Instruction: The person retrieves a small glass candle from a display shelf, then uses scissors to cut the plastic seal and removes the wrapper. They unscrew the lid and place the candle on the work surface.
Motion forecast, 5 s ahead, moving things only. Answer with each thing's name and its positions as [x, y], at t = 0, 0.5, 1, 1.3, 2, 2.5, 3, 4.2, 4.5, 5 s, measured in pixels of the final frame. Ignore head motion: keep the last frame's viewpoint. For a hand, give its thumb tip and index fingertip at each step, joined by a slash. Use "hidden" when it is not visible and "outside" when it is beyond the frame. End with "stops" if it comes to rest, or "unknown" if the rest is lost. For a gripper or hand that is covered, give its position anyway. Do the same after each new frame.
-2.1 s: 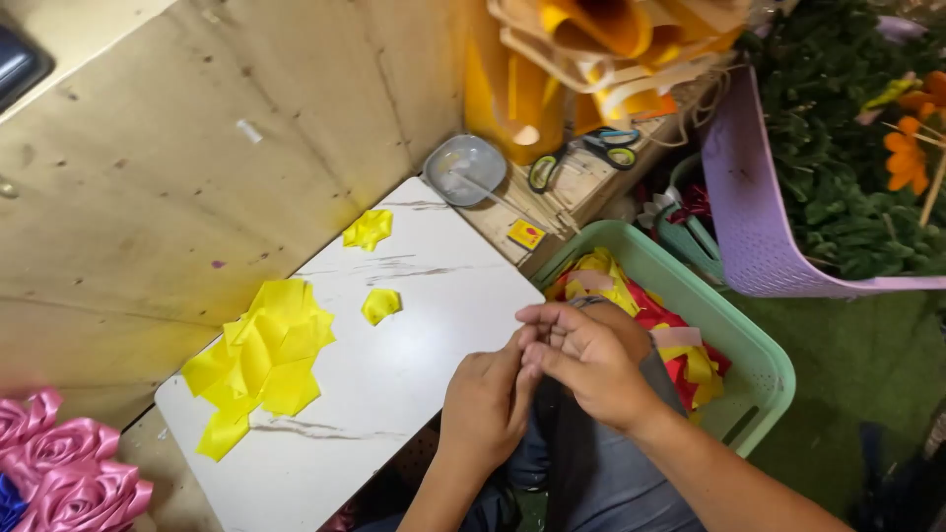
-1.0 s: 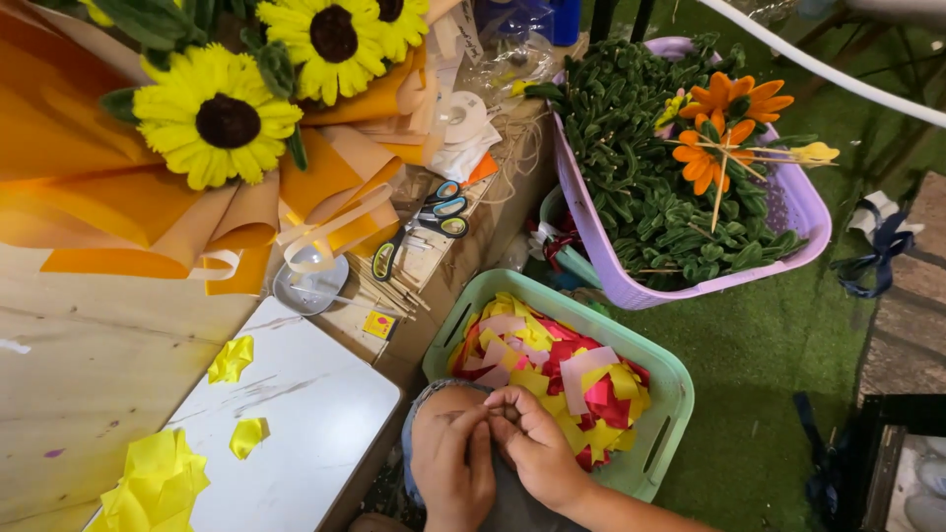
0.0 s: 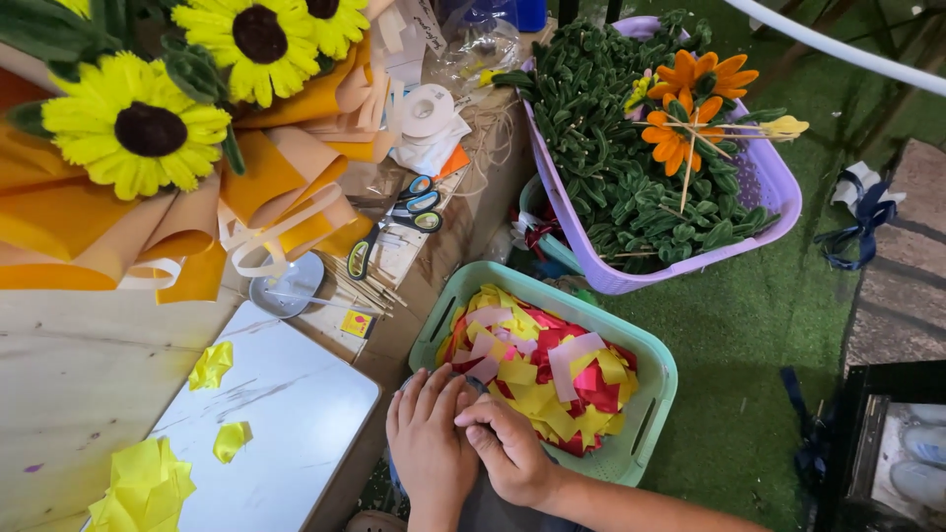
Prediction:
left hand: [467, 400]/[464, 377] [470, 404]/[464, 382] [457, 378]/[444, 384] [459, 380]/[453, 378] [454, 383]/[447, 382] [448, 403]/[442, 395] [627, 383]/[629, 352] [579, 412]/[576, 386] [586, 409]/[583, 383] [579, 404]/[576, 381]
right hand: [469, 425]/[458, 422] [471, 421]/[457, 413] [451, 452]/[443, 434] [448, 464]/[445, 450] [443, 470]/[440, 453] [513, 439]/[516, 443] [587, 427]/[608, 392] [589, 415]/[599, 389] [590, 434]/[598, 408] [774, 499]/[786, 475]

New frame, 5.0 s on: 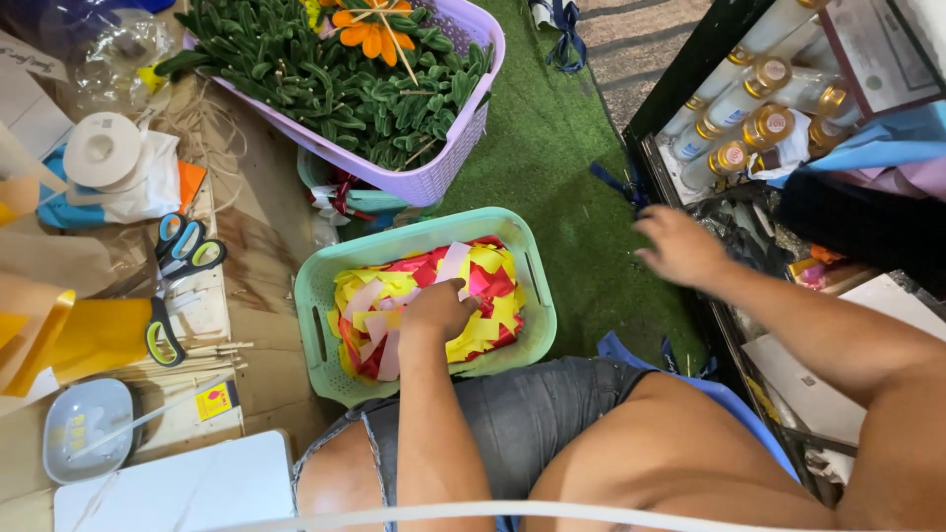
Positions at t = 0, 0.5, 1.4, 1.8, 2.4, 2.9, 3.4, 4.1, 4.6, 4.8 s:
light blue sheet: [875, 145] [875, 145] [858, 161] [845, 159] [916, 212] [919, 241] [895, 212] [904, 173] stops
black cloth: [865, 219] [815, 214] [898, 233] [814, 246] [830, 254] [833, 260] [945, 276] [945, 208] [910, 240] [900, 242]
left hand: [473, 297]/[461, 285] [460, 302]/[445, 291] [457, 304]/[439, 291] stops
right hand: [638, 250]/[634, 229] [794, 216]/[829, 184] [778, 257]/[808, 194] [766, 200]/[834, 174] [871, 253]/[928, 245] [884, 278]/outside [798, 297]/[780, 228] outside [823, 268]/[858, 258] [928, 256]/outside

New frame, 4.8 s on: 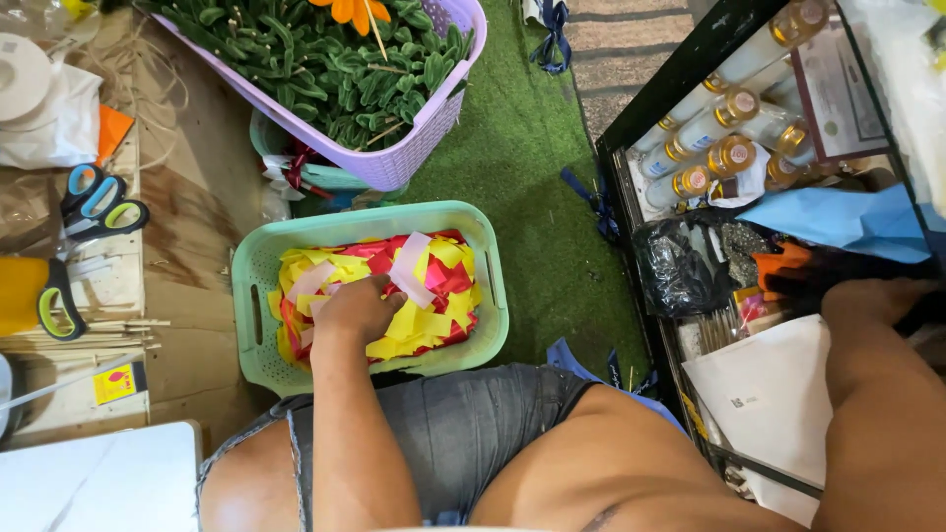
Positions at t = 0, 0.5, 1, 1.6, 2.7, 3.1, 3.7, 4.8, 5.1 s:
glass candle with gold lid: [763, 47] [763, 47] [763, 47] [763, 47] [773, 46] [782, 53] [666, 106] [427, 276] [415, 262]
black cloth: [835, 276] [740, 244] stops
left hand: [401, 293]/[385, 279] [395, 294]/[383, 280] [399, 290]/[381, 279] [396, 289]/[380, 276] [397, 285]/[381, 274] [400, 284]/[383, 273] [397, 285]/[380, 272] [426, 254]/[391, 235] [403, 228]/[387, 219]
right hand: [854, 292]/[884, 288] [730, 193]/[749, 175] [748, 149]/[750, 140] [793, 58]/[804, 47] [763, 48]/[819, 24] [781, 47]/[847, 35] [687, 92]/[709, 62] [414, 284]/[420, 236] [401, 272]/[405, 204]

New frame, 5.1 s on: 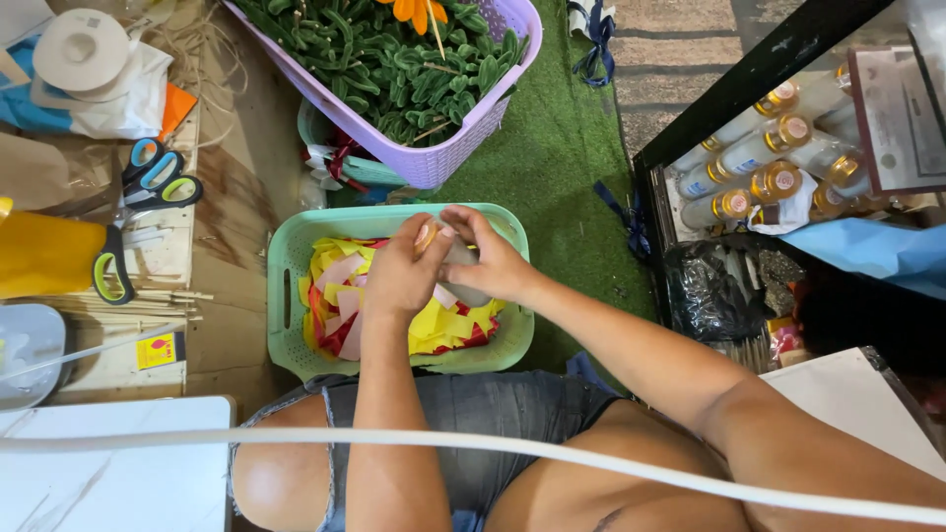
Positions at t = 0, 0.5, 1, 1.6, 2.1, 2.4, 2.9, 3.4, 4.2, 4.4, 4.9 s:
glass candle with gold lid: [454, 266] [465, 270] [427, 272] [388, 262] [385, 262] [386, 263] stops
light blue sheet: [875, 248] [875, 248] [875, 248] [871, 275] [901, 298] [898, 261] [909, 264] [942, 289] outside outside outside
black cloth: [872, 313] [872, 313] [872, 313] [809, 314] [896, 341] outside stops
orange cloth: hidden hidden hidden hidden [808, 301] [808, 301] [808, 301] [839, 315] [891, 339] [905, 346] [934, 342]
left hand: [449, 232]/[430, 221] [450, 229]/[450, 213] [440, 230]/[402, 219] [368, 216]/[341, 219] [369, 214]/[343, 218] [371, 215]/[345, 220] [359, 224]/[331, 228] [369, 222]/[338, 221] stops
right hand: [439, 274]/[448, 208] [446, 282]/[445, 254] [466, 292]/[451, 263] [787, 344]/[826, 267] [921, 327]/outside [845, 309]/[826, 266] [797, 325]/[816, 244] [826, 327]/[828, 320] [909, 363]/[937, 347] [905, 363]/outside [903, 375]/outside

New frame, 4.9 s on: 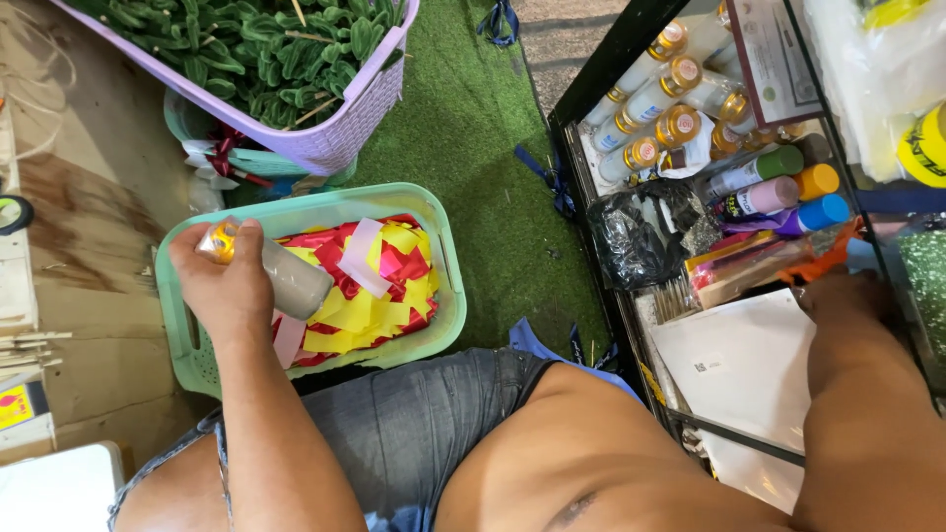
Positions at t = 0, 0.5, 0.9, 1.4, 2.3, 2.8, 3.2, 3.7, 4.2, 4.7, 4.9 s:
light blue sheet: [865, 257] [873, 266] hidden hidden hidden hidden [847, 253] [847, 253] [847, 253] [836, 240] [832, 247]
black cloth: [828, 287] [828, 287] [828, 287] [828, 287] [828, 287] [828, 287] [828, 287] [828, 287] [828, 287] [853, 289] [811, 295]
orange cloth: [820, 263] [823, 262] [822, 247] [752, 247] [752, 247] [752, 247] [752, 247] [752, 247] [752, 247] [801, 274] [806, 267]
white envelope with small code: [735, 358] [735, 358] [735, 358] [735, 358] [735, 358] [735, 358] [735, 358] [769, 390] [745, 382] stops
certificate with maroon border: [780, 59] [780, 59] [780, 59] [775, 50] [775, 22] [773, 66] stops
left hand: [247, 224]/[214, 229] [248, 226]/[211, 230] [247, 226]/[209, 227] [248, 225]/[212, 229] [259, 222]/[219, 223] [254, 225]/[213, 225] [253, 231]/[212, 232] [256, 228]/[215, 229] [261, 226]/[221, 225] stops
right hand: [799, 296]/[840, 283] [787, 278]/[840, 219] [795, 289]/[864, 258] [765, 128]/[753, 122] [856, 116]/[867, 106] [761, 197]/[786, 179] [680, 334]/[687, 263] [754, 359]/[717, 327] [721, 335]/[729, 313] [738, 293]/[782, 275] [788, 303]/[849, 285]

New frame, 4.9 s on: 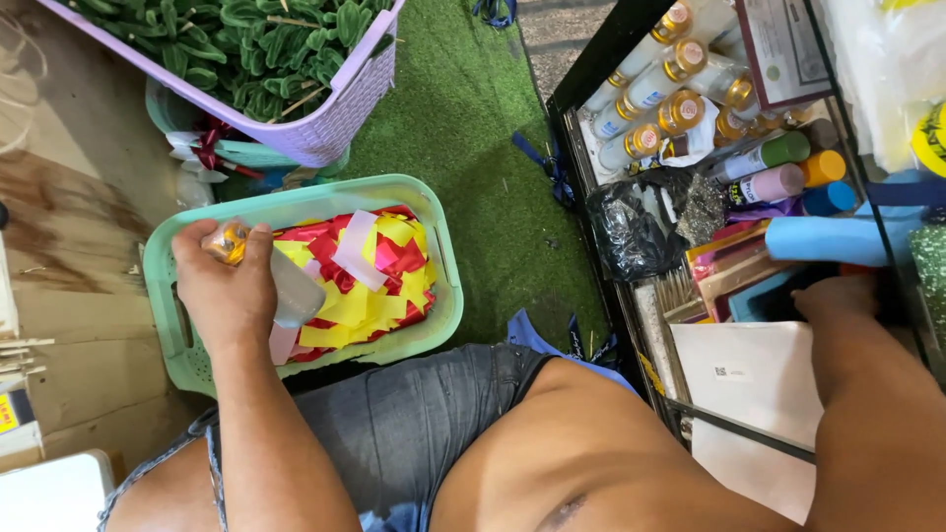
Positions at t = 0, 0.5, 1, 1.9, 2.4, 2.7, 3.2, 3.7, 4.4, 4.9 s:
glass candle with gold lid: [275, 281] [273, 277] [276, 283] [285, 279] [281, 283] [282, 285] [279, 289] [271, 292] [283, 308] [291, 301]
light blue sheet: [835, 238] [796, 164] [788, 161] [882, 281] [890, 248] [881, 272] [885, 290] [884, 283] [882, 274] [882, 274]
black cloth: [813, 288] [853, 279] [851, 272] [811, 273] [798, 290] [815, 286] [813, 291] [837, 255] stops
orange cloth: [808, 259] [822, 239] [808, 241] [798, 237] [789, 238] stops
white envelope with small code: [746, 377] [746, 377] [746, 377] [746, 377] [746, 377] [746, 377] [746, 377] [762, 398] [754, 413] [754, 413]
small bag of silver glitter: [704, 211] [704, 211] [723, 242] [729, 244] [729, 244] [729, 244] [729, 244] [729, 244] [719, 263] [739, 243]
left hand: [258, 227]/[217, 227] [257, 228]/[214, 227] [261, 233]/[218, 232] [272, 230]/[228, 225] [269, 232]/[225, 226] [270, 235]/[225, 227] [267, 243]/[216, 232] [272, 246]/[224, 235] [281, 262]/[236, 251] [290, 255]/[248, 245]
right hand: [789, 295]/[851, 277] [743, 265]/[745, 258] [739, 245]/[734, 243] [776, 278]/[781, 256] [805, 302]/[842, 260] [856, 295]/[857, 291] [831, 278]/[870, 312] [790, 321]/[801, 306] [717, 262]/[720, 241] [765, 269]/[776, 272]

